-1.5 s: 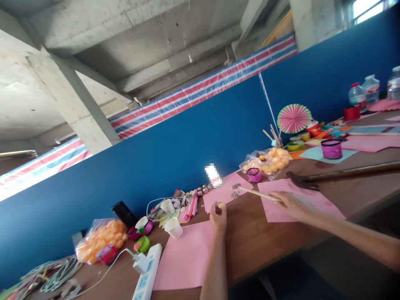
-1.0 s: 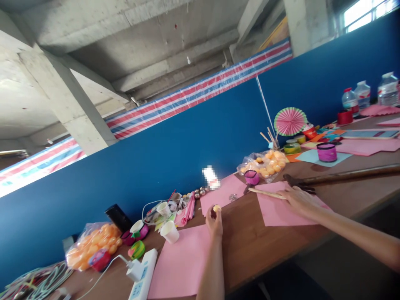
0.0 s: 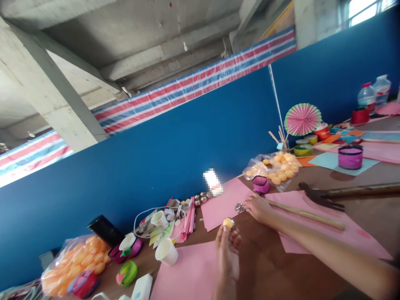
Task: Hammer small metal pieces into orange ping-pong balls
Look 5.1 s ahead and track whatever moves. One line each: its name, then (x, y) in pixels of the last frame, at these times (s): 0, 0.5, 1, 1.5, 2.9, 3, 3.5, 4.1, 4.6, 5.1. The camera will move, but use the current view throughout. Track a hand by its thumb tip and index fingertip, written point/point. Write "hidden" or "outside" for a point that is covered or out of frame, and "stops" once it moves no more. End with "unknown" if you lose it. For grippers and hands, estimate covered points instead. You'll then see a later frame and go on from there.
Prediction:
orange ping-pong ball with metal studs: (228, 223) (219, 209) (217, 206) (212, 206) (214, 209) (213, 209) (213, 209) (210, 209) (212, 208) (215, 210)
left hand: (183, 229)/(183, 225) (185, 213)/(186, 210) (185, 210)/(183, 207) (183, 210)/(182, 208) (184, 214)/(182, 210) (182, 214)/(181, 210) (180, 212)/(178, 207) (176, 212)/(180, 211) (181, 211)/(180, 209) (186, 214)/(182, 209)
right hand: (204, 208)/(204, 211) (203, 205)/(203, 209) (193, 203)/(192, 204) (192, 204)/(191, 205) (191, 206)/(191, 208) stops

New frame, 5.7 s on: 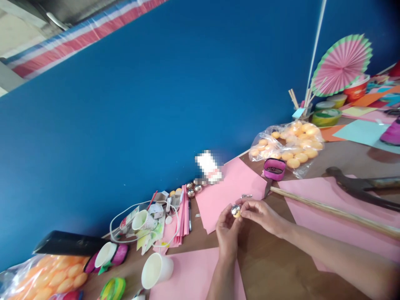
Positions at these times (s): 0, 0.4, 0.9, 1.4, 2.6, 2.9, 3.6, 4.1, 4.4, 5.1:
right hand: (199, 213)/(199, 218) (199, 213)/(200, 218) (199, 214)/(200, 218) (199, 214)/(200, 219) (199, 215)/(198, 210) (199, 215)/(197, 209) (199, 216)/(197, 210) (198, 216)/(198, 211) (198, 216)/(199, 212) (199, 212)/(195, 207)

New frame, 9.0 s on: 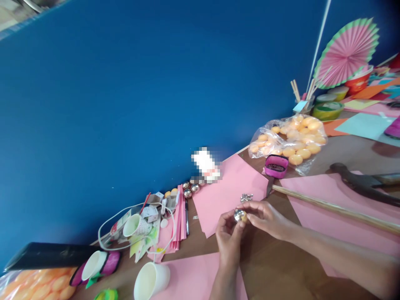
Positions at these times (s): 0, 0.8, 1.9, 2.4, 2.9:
left hand: (199, 223)/(193, 214) (201, 223)/(193, 214) (192, 221)/(188, 209) (192, 219)/(187, 207) (195, 222)/(188, 207)

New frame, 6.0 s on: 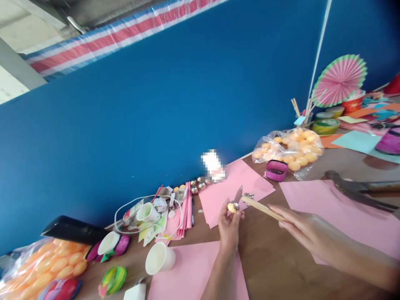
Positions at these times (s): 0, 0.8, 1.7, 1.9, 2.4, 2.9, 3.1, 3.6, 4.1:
left hand: (196, 212)/(186, 199) (195, 212)/(185, 199) (194, 212)/(190, 208) (192, 212)/(185, 201) (190, 210)/(186, 201) (185, 209)/(189, 207) (184, 209)/(184, 202) (182, 209)/(188, 205) (184, 210)/(184, 207)

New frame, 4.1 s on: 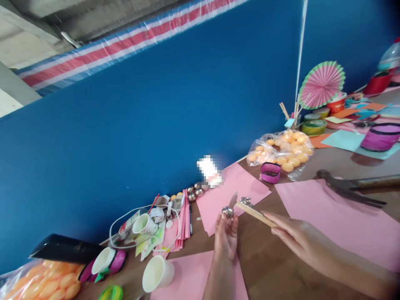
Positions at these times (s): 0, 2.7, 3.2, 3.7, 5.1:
small wooden-handled hammer: (266, 221) (307, 199) stops
left hand: (181, 216)/(182, 213) (181, 216)/(176, 205) (182, 214)/(179, 204) (185, 215)/(183, 208) (188, 215)/(185, 204)
right hand: (232, 230)/(217, 212) (207, 199)/(204, 202) (202, 208)/(203, 214) (203, 207)/(200, 210) (203, 207)/(201, 208)

